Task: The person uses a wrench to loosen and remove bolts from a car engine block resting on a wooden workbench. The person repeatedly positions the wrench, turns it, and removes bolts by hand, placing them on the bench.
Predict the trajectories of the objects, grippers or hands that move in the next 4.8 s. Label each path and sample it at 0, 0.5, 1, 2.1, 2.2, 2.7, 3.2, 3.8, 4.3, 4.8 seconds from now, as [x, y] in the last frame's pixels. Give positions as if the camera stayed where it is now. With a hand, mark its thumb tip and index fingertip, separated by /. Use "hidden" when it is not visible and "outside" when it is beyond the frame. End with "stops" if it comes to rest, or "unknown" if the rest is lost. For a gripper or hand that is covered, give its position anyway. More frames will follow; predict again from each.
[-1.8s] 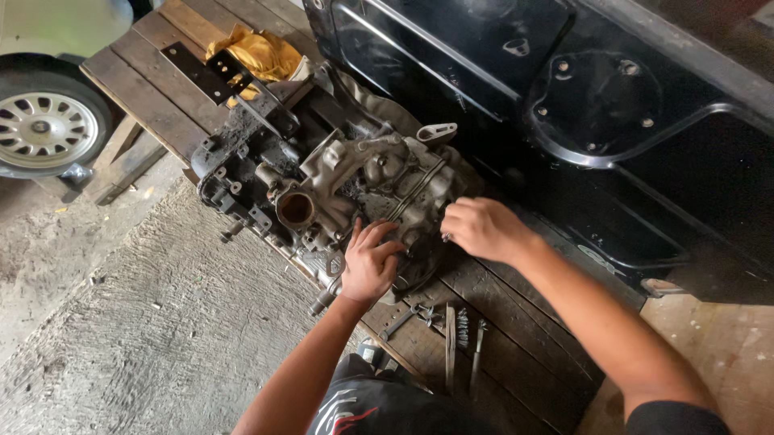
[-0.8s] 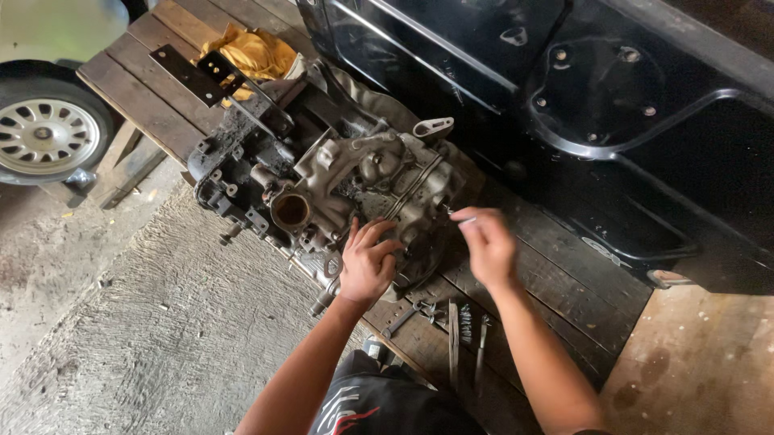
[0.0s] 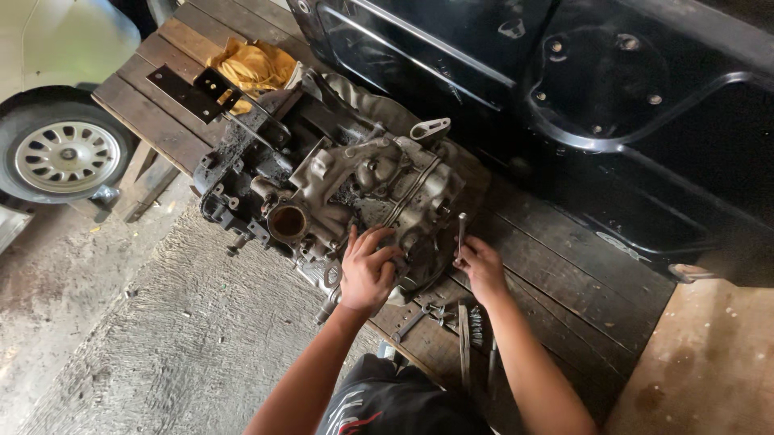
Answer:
silver ring wrench: [461, 238] [454, 232] [458, 226] [448, 230] [458, 237] [490, 307] [480, 301] [490, 255] [457, 231] [457, 233]
left hand: [388, 263]/[398, 255] [387, 262]/[398, 256] [387, 263]/[398, 257] [388, 259]/[397, 251] [390, 258]/[396, 253] [396, 257]/[400, 248] [389, 260]/[395, 249] [394, 257]/[395, 230] [396, 264]/[395, 239] [396, 263]/[396, 237]
right hand: [462, 247]/[457, 240] [457, 237]/[453, 232] [454, 224]/[450, 224] [442, 254]/[440, 254] [458, 250]/[458, 255] [490, 324]/[494, 320] [483, 314]/[482, 304] [492, 261]/[490, 258] [463, 233]/[458, 228] [461, 235]/[458, 231]

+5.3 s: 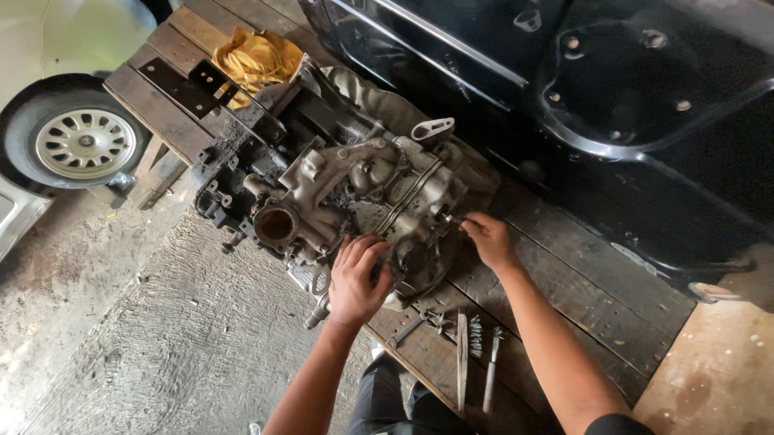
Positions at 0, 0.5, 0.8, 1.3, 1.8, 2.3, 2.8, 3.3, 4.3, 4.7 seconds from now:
silver ring wrench: [463, 222] [472, 200] [462, 194] [478, 230] [465, 246] [458, 233] [459, 225] [472, 207] [524, 250] [461, 261]
right hand: [464, 224]/[461, 219] [477, 198]/[484, 187] [456, 195]/[454, 168] [495, 239]/[502, 233] [469, 257]/[468, 250] [463, 235]/[463, 234] [461, 226]/[453, 233] [473, 207]/[479, 196] [528, 260]/[527, 257] [462, 267]/[456, 266]

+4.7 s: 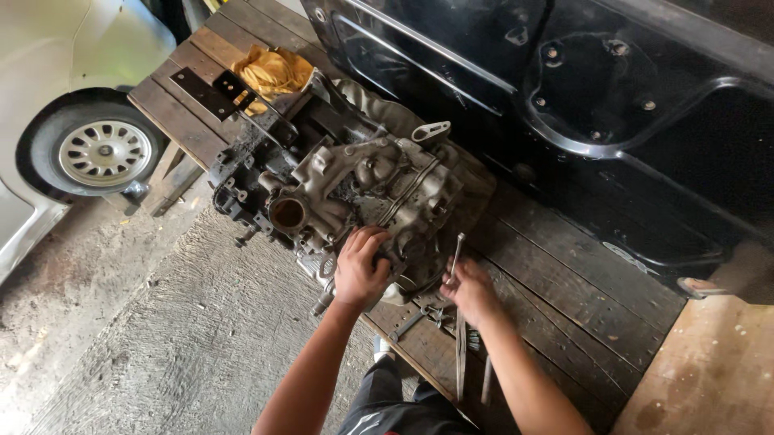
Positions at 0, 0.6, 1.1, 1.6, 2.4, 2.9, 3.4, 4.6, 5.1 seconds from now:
silver ring wrench: [456, 259] [452, 233] [458, 219] [458, 221] [431, 203] [480, 258] [449, 238] [458, 204] [441, 211]
right hand: [457, 265]/[451, 264] [456, 235]/[450, 235] [459, 220]/[455, 220] [460, 221]/[456, 224] [433, 207]/[431, 202] [481, 281]/[484, 265] [453, 241]/[451, 244] [463, 203]/[469, 196] [448, 216]/[452, 220]

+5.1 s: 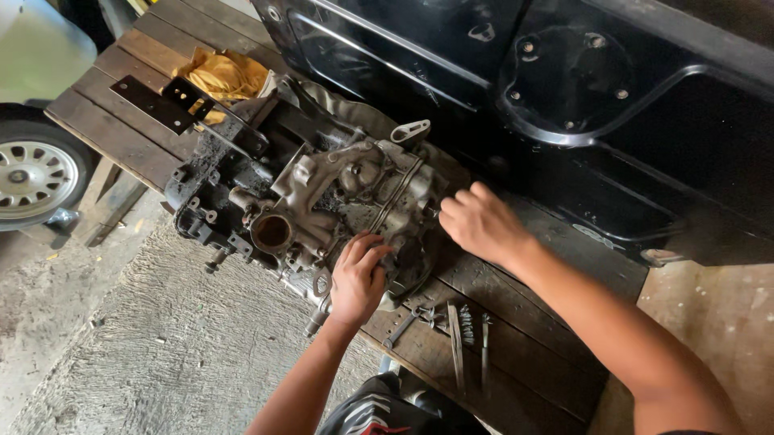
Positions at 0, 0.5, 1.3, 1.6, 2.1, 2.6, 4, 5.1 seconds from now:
silver ring wrench: [441, 215] [519, 241] [443, 232] [444, 224] [437, 230] [455, 204] [441, 237] [456, 196]
right hand: [449, 219]/[453, 223] [520, 254]/[517, 250] [449, 234]/[446, 232] [448, 225]/[446, 224] [438, 231]/[431, 236] [462, 201]/[472, 192] [447, 241]/[443, 243] [456, 192]/[460, 182]

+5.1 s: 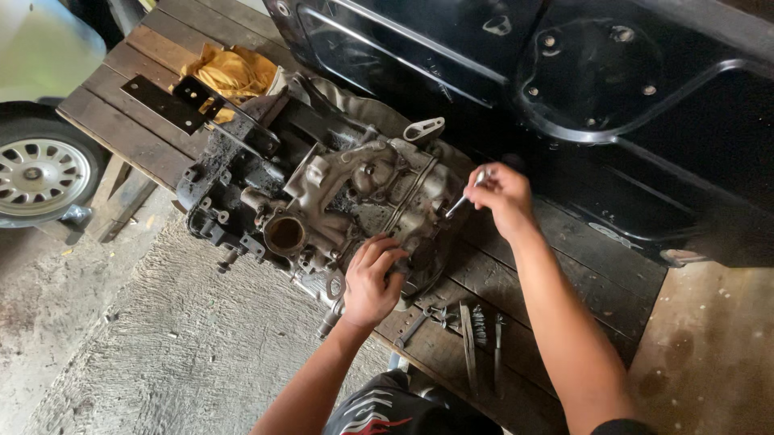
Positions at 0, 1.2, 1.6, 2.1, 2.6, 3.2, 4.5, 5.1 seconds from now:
silver ring wrench: [467, 195] [460, 248] [462, 233] [451, 235] [461, 211] [475, 220] [446, 232] [455, 217]
right hand: [468, 191]/[472, 180] [466, 260]/[460, 260] [468, 240]/[463, 237] [455, 234]/[450, 234] [470, 209]/[469, 203] [481, 227]/[486, 219] [453, 238]/[448, 240] [462, 212]/[463, 214]

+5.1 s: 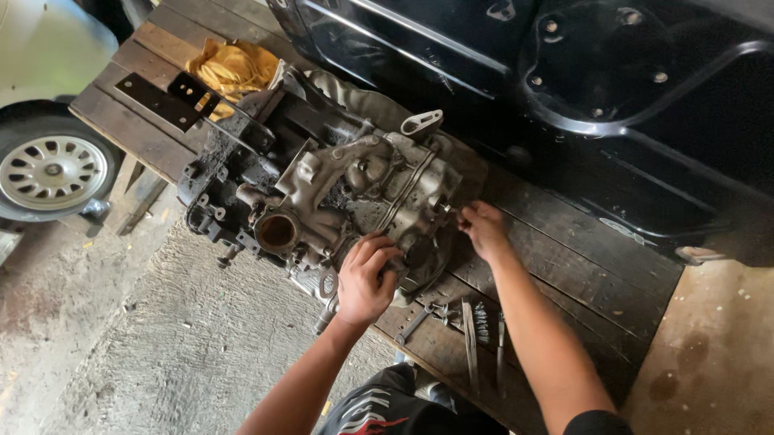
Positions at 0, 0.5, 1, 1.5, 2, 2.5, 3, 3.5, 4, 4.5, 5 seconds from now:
silver ring wrench: [458, 213] [466, 192] [438, 230] [453, 208] hidden hidden hidden [475, 249] [473, 250] [475, 241] [483, 244]
small engine bolt: [445, 208] [443, 208] [435, 209] [444, 197] [450, 200] [448, 207] [442, 197] [438, 188] [439, 197] stops
left hand: [386, 268]/[395, 253] [386, 269]/[394, 253] [384, 268]/[392, 253] [386, 267]/[393, 251] [380, 265]/[387, 245] [388, 264]/[385, 233] [391, 261]/[389, 229] [428, 241]/[410, 199] [438, 239]/[401, 191] [435, 234]/[402, 192] [432, 232]/[402, 192]
right hand: [466, 208]/[467, 210] [472, 187]/[486, 172] [452, 227]/[439, 229] [451, 196]/[450, 212] [453, 200]/[451, 209] [449, 209]/[455, 206] [446, 199]/[451, 196] [442, 188]/[444, 195] [443, 195]/[441, 207] stops

